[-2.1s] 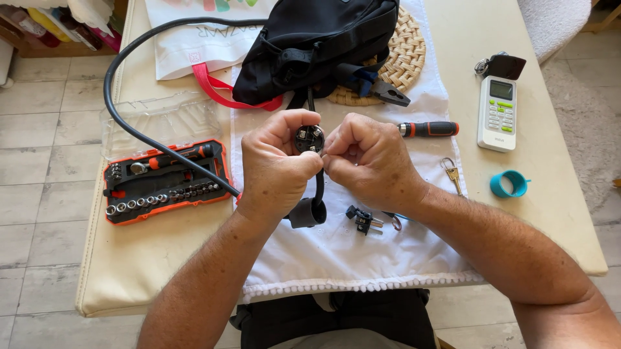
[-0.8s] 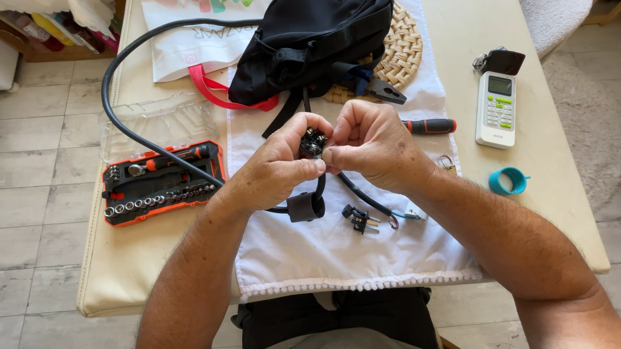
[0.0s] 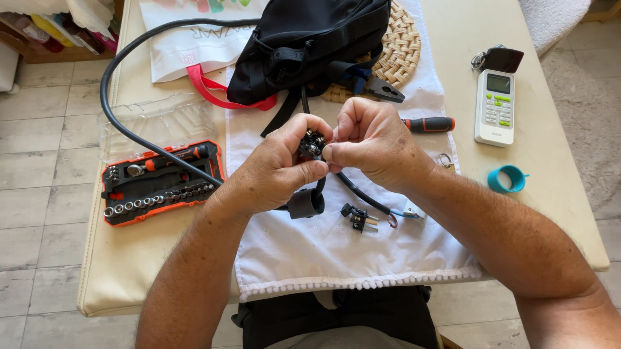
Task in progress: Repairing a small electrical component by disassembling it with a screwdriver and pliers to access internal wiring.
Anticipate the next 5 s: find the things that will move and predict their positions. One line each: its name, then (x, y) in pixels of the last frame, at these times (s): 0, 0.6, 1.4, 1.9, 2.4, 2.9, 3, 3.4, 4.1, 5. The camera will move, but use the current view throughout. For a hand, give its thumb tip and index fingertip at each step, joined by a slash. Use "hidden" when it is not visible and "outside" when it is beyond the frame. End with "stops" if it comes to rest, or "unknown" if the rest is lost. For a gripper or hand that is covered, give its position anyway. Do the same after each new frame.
round black plug connector with cable: (311, 145) (314, 144) (315, 146) (321, 152) (326, 159) stops
black and orange screwdriver: (419, 125) (419, 125) (418, 121) (418, 119) (377, 133) (379, 97) (385, 89) (398, 84) (392, 112) (375, 138)
left hand: (330, 164)/(334, 137) (328, 156)/(333, 136) (327, 162)/(331, 142) (330, 168)/(335, 150) (336, 176)/(336, 159) (336, 174)/(337, 159) (336, 175)/(337, 158) (334, 174)/(337, 158) (332, 170)/(337, 155) (335, 175)/(338, 159)
right hand: (323, 154)/(336, 137) (326, 151)/(342, 129) (371, 122)/(382, 108) (418, 129)/(411, 116) (388, 125)/(388, 123) (399, 106)/(382, 81) (391, 104)/(374, 79) (401, 92)/(399, 83) (379, 130)/(394, 88) (376, 141)/(376, 126)

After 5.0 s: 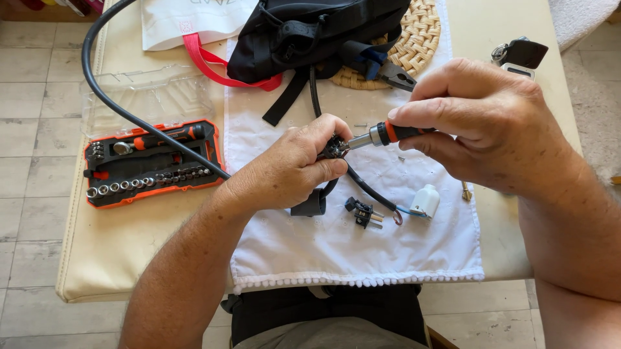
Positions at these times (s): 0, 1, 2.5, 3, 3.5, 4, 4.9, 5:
black and orange screwdriver: (393, 132) (404, 133) (405, 127) (405, 128) (404, 124) (406, 126) (401, 129) (401, 133)
right hand: (393, 135)/(395, 118) (423, 149)/(412, 113) (410, 127)/(415, 105) (413, 120)/(416, 97) (412, 130)/(414, 104) (416, 127)/(416, 108) (411, 133)/(417, 111) (410, 130)/(420, 121)

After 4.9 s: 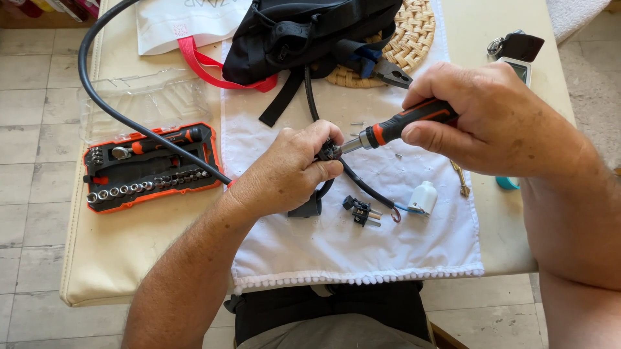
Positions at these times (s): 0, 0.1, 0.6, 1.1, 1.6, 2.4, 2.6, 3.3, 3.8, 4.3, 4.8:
round black plug connector with cable: (328, 151) (331, 153) (330, 154) (328, 151) (326, 151) (327, 148) (324, 147) (326, 151) (318, 147) (312, 125) (318, 145)
black and orange screwdriver: (396, 127) (396, 131) (396, 124) (395, 123) (393, 122) (392, 123) (390, 123) (390, 123) (389, 123) (381, 118) (378, 154)
left hand: (336, 168)/(339, 153) (337, 170)/(339, 152) (336, 170)/(338, 155) (334, 167)/(335, 154) (335, 166)/(334, 154) (334, 164)/(332, 149) (332, 162)/(329, 146) (333, 166)/(330, 151) (329, 172)/(321, 137) (300, 97)/(325, 113) (319, 105)/(330, 149)
right hand: (405, 131)/(411, 108) (405, 127)/(414, 118) (406, 130)/(415, 106) (415, 132)/(417, 103) (413, 131)/(418, 99) (403, 122)/(414, 107) (398, 118)/(419, 112) (399, 121)/(413, 109) (396, 131)/(398, 109) (392, 125)/(380, 111) (394, 156)/(387, 141)

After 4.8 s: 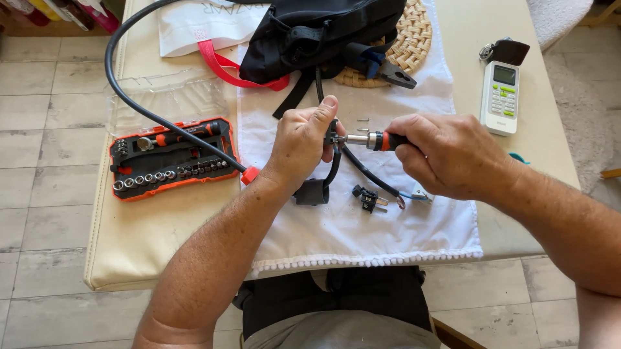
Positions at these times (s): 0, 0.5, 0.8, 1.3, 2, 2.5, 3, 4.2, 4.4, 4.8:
round black plug connector with cable: (332, 135) (334, 144) (330, 140) (327, 137) (327, 138) (311, 119) (317, 110) (321, 106) (322, 108) (322, 116)
black and orange screwdriver: (386, 142) (380, 156) (376, 154) (372, 153) (372, 155) (378, 135) (362, 102) (362, 91) stops
left hand: (333, 97)/(342, 139) (330, 112)/(340, 149) (323, 111)/(333, 146) (315, 109)/(327, 143) (316, 108)/(327, 144) (298, 91)/(325, 115) (303, 84)/(316, 95) (320, 111)/(322, 88) (319, 112)/(324, 90) (322, 115)/(335, 97)
right hand: (401, 143)/(394, 130) (378, 163)/(391, 144) (378, 163)/(391, 146) (372, 162)/(387, 157) (369, 159)/(391, 174) (385, 137)/(372, 136) (329, 123)/(345, 115) (337, 115)/(343, 106) (338, 117)/(343, 108) (336, 127)/(338, 116)

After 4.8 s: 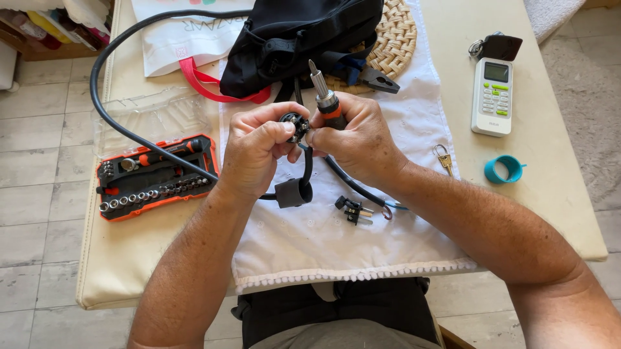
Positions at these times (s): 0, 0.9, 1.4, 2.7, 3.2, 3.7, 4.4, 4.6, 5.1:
round black plug connector with cable: (294, 128) (296, 116) (293, 122) (297, 152) (310, 173) (319, 172) (318, 172) (317, 167) (320, 166)
black and orange screwdriver: (329, 105) (335, 101) (337, 103) hidden (409, 128) stops
left hand: (294, 127)/(307, 107) (309, 128)/(295, 95) (305, 126)/(312, 105) (318, 176)/(308, 153) (324, 201)/(322, 176) (331, 202)/(339, 176) (332, 201)/(339, 173) (329, 200)/(338, 170) (335, 192)/(335, 160)
right hand: (309, 138)/(309, 127) (307, 131)/(313, 120) (311, 136)/(312, 110) (342, 138)/(337, 138) (328, 186)/(327, 179) (364, 158)/(358, 169) (347, 183)/(366, 200) (355, 157)/(358, 170) (342, 179)/(340, 183)

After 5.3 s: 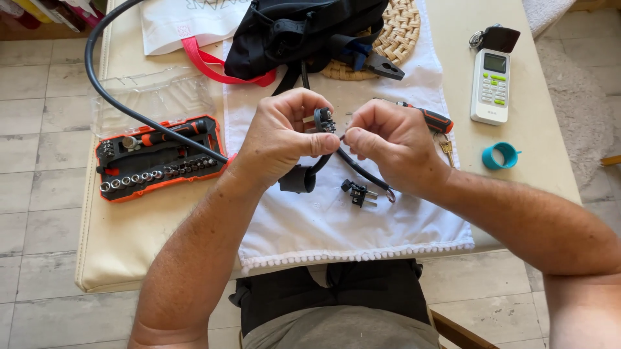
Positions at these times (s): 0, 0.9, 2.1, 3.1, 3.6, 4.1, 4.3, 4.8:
round black plug connector with cable: (324, 122) (306, 100) (313, 107) (312, 110) (313, 112) (314, 115) stops
left hand: (340, 141)/(331, 112) (315, 108)/(300, 83) (321, 114)/(316, 88) (318, 112)/(319, 92) (314, 108)/(323, 95) (306, 105)/(323, 98) (301, 107)/(322, 108) (308, 101)/(334, 99)
right hand: (352, 134)/(349, 138) (323, 115)/(332, 110) (323, 120)/(324, 112) (322, 123)/(323, 115) (322, 127)/(330, 118) (325, 125)/(335, 120) (320, 133)/(328, 122) (324, 135)/(324, 94)

